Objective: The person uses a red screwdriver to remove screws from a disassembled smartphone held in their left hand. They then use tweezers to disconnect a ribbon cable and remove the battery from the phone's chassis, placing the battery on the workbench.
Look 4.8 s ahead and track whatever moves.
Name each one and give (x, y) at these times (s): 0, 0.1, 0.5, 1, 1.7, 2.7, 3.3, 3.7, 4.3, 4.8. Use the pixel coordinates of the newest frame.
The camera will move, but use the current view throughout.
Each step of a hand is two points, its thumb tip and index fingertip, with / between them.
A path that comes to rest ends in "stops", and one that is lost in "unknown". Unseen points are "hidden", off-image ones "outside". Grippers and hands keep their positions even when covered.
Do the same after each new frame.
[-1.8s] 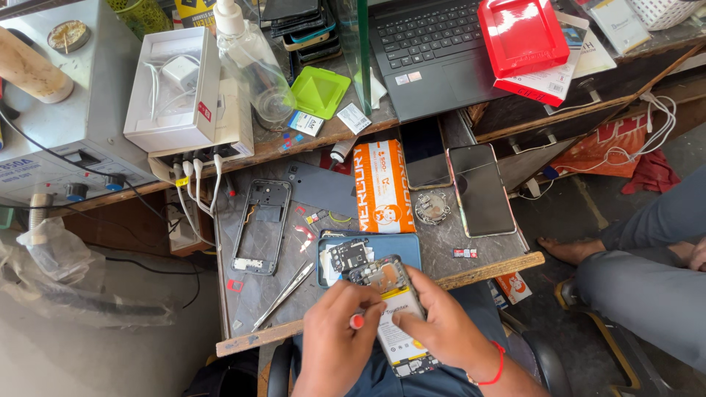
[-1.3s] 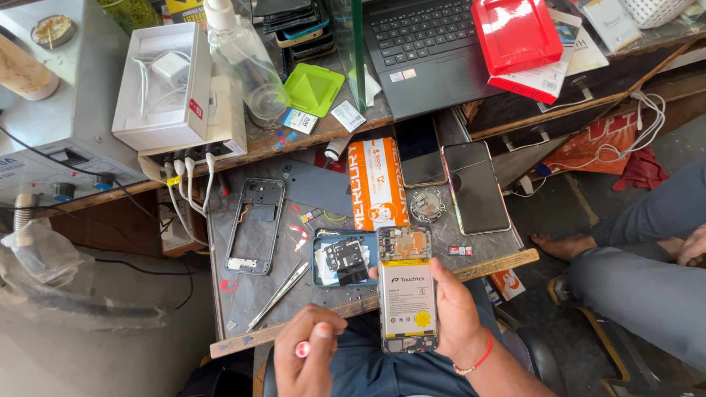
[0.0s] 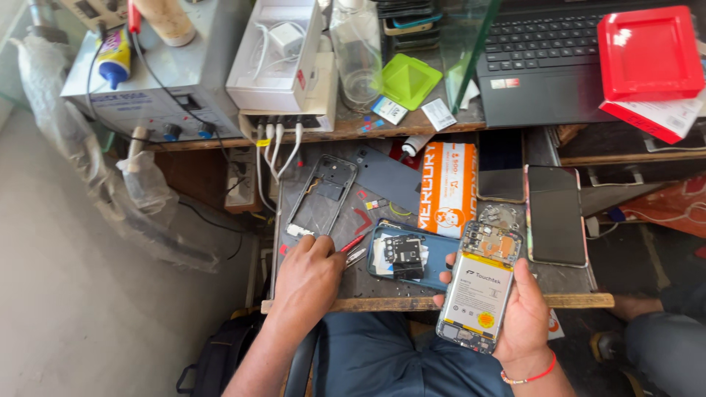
flat metal pry tool: (351, 258) (351, 258) (352, 252) (353, 254) (355, 259) (418, 343) (422, 348) (420, 362) (421, 365) (425, 356)
left hand: (333, 270)/(338, 267) (333, 271)/(345, 261) (329, 269)/(336, 261) (340, 257)/(340, 254) (323, 242)/(323, 242) (436, 348)/(425, 338) (428, 345)/(434, 338) (432, 349)/(438, 335) (439, 342)/(434, 335) (443, 340)/(433, 339)
right hand: (526, 259)/(471, 243) (524, 259)/(470, 243) (524, 259)/(468, 243) (521, 263)/(462, 251) (520, 263)/(465, 250) (518, 266)/(468, 248) (516, 260)/(460, 248) (513, 258)/(457, 248) (511, 260)/(459, 247) (509, 264)/(458, 250)

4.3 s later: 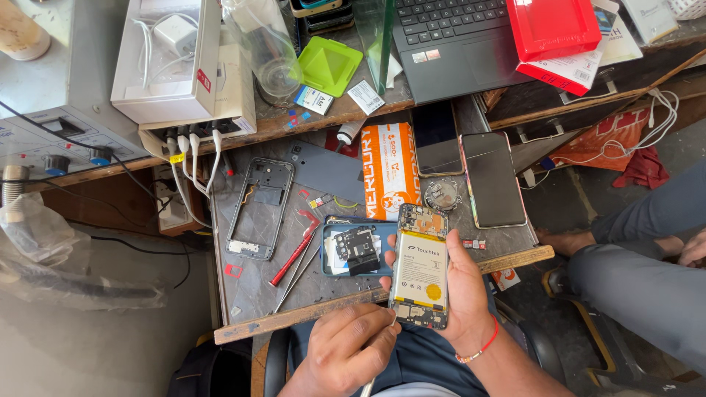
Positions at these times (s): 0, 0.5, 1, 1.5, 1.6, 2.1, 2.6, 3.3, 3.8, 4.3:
opened smartphone chassis: (420, 267) (421, 270) (431, 270) (438, 278) (440, 279) (442, 282) (434, 281) (429, 274) (426, 269) (424, 269)
silver phone battery with yellow edges: (420, 271) (421, 273) (427, 279) (431, 288) (432, 289) (433, 292) (422, 291) (421, 285) (422, 280) (418, 279)
flat metal pry tool: (371, 380) (374, 369) (323, 330) (342, 336) (342, 339) (341, 347) (361, 352) (331, 302) (337, 287) (334, 317)
left hand: (398, 333)/(391, 329) (402, 331)/(391, 334) (370, 312)/(358, 313) (383, 304)/(369, 309) (385, 305)/(370, 310) (385, 307)/(369, 315) (391, 300)/(377, 304) (377, 291)/(368, 293) (372, 288)/(361, 290) (373, 294)/(363, 299)
right hand: (457, 230)/(406, 227) (455, 235)/(404, 231) (486, 248)/(416, 234) (493, 268)/(425, 242) (496, 271)/(425, 243) (500, 282)/(428, 247) (484, 302)/(415, 249) (482, 280)/(411, 243) (478, 245)/(404, 240) (476, 249)/(400, 239)

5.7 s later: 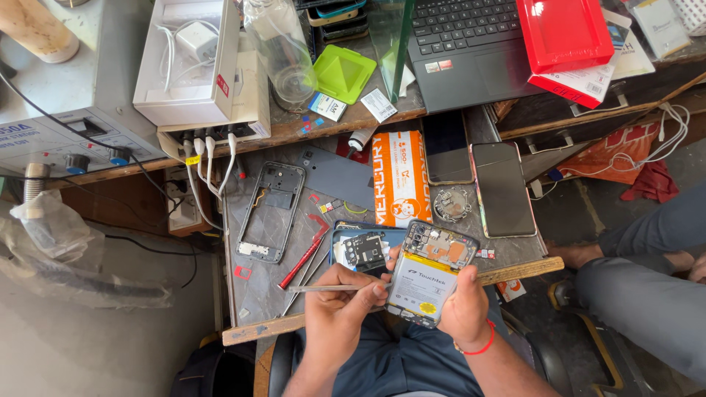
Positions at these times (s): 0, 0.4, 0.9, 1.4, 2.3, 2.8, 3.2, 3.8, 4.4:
opened smartphone chassis: (430, 275) (428, 272) (423, 271) (422, 273) (420, 276) (422, 272) (430, 267) (405, 273) (409, 275)
silver phone battery with yellow edges: (424, 287) (424, 285) (421, 284) (421, 285) (419, 288) (423, 284) (430, 276) (408, 290) (409, 306)
flat metal pry tool: (336, 288) (339, 280) (342, 278) (342, 278) (342, 281) (309, 275) (290, 216) (300, 225) (300, 225)
left hand: (376, 286)/(368, 287) (375, 283)/(366, 285) (373, 282)/(363, 284) (373, 283)/(364, 285) (371, 285)/(360, 289) (337, 274)/(345, 273) (289, 254)/(281, 224) (420, 300)/(404, 252) (413, 309)/(398, 292)
right hand: (478, 269)/(405, 248) (476, 252)/(405, 244) (473, 240)/(398, 239) (473, 235)/(399, 238) (466, 236)/(394, 243) (465, 231)/(397, 233) (471, 228)/(408, 225) (434, 246)/(391, 238) (442, 250)/(384, 248)

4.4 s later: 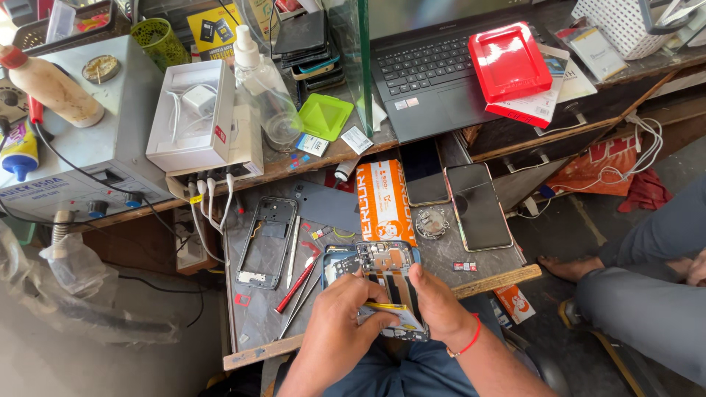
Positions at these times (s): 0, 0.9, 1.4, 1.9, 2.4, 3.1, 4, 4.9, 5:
opened smartphone chassis: (394, 289) (401, 287) (406, 282) (411, 283) (419, 287) (419, 293) (405, 290) (417, 309) (416, 308)
silver phone battery with yellow edges: (392, 315) (402, 336) (401, 341) (395, 347) (376, 336) (362, 327) (362, 306) (346, 290) (353, 292)
left hand: (395, 318)/(380, 303) (384, 344)/(385, 333) (377, 355)/(386, 347) (387, 344)/(383, 324) (417, 351)/(359, 296) (405, 345)/(375, 305) (387, 317)/(379, 295) (353, 300)/(337, 276) (357, 299)/(344, 275)
right hand: (419, 263)/(372, 267) (432, 268)/(373, 263) (443, 267)/(380, 256) (454, 279)/(385, 259) (454, 313)/(400, 256) (460, 307)/(392, 268) (426, 299)/(397, 254) (456, 269)/(385, 267) (450, 268)/(379, 278)

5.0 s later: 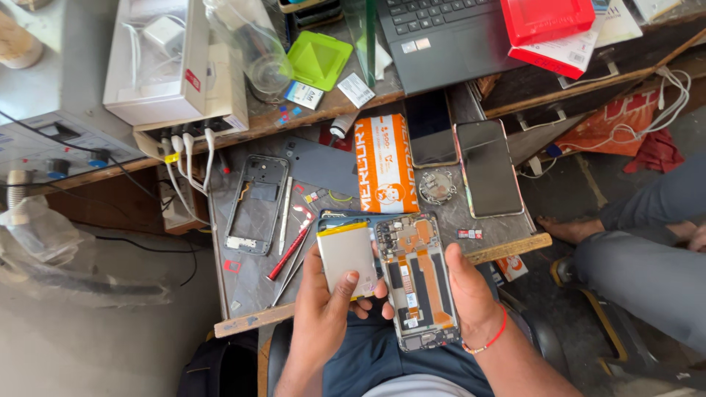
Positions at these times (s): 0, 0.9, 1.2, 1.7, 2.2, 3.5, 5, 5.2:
opened smartphone chassis: (418, 282) (427, 283) (440, 271) (448, 281) (439, 276) (421, 279) (423, 274) (439, 263)
silver phone battery with yellow edges: (347, 261) (369, 252) (400, 213) (420, 217) (415, 215) (409, 220) (397, 214) (420, 200)
small white sticker: (411, 323) (419, 324) (407, 300) hidden hidden hidden hidden hidden
left hand: (352, 270)/(338, 243) (357, 279)/(343, 241) (397, 308)/(382, 300) (404, 303)/(394, 293) (398, 297)/(393, 292) (396, 303)/(395, 297) (377, 308)/(374, 310) (373, 307)/(372, 302)
right hand: (459, 240)/(377, 248) (476, 244)/(391, 240) (501, 263)/(421, 221) (497, 302)/(434, 235) (488, 293)/(426, 237) (457, 309)/(402, 258) (470, 283)/(399, 250) (489, 273)/(418, 235)

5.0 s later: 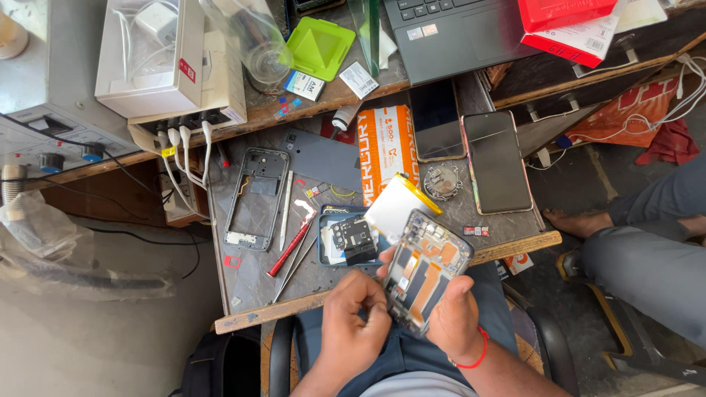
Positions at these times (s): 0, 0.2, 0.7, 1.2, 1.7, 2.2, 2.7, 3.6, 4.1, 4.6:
opened smartphone chassis: (426, 271) (443, 260) (432, 271) (434, 271) (447, 269) (448, 270) (456, 279) (454, 277) (455, 280) (459, 281)
silver phone battery with yellow edges: (400, 208) (425, 195) (414, 205) (412, 206) (422, 203) (411, 212) (410, 227) (408, 226) (409, 227) (414, 226)
small white sticker: hidden hidden hidden hidden (377, 293) (380, 294) (388, 317) (353, 361) (355, 369) (368, 323)
left hand: (378, 305)/(375, 306) (374, 303)/(373, 299) (401, 294)/(396, 287) (396, 297)/(387, 293) (370, 294)/(369, 297) (372, 297)/(382, 296) (376, 312)/(374, 311) (342, 349)/(359, 324) (343, 355)/(363, 330) (357, 318)/(366, 314)
right hand: (475, 282)/(401, 246) (496, 272)/(421, 230) (478, 292)/(411, 244) (483, 284)/(409, 243) (506, 271)/(427, 237) (510, 248)/(431, 231) (517, 248)/(442, 223) (513, 253)/(449, 216) (515, 255)/(447, 218) (522, 256)/(443, 222)

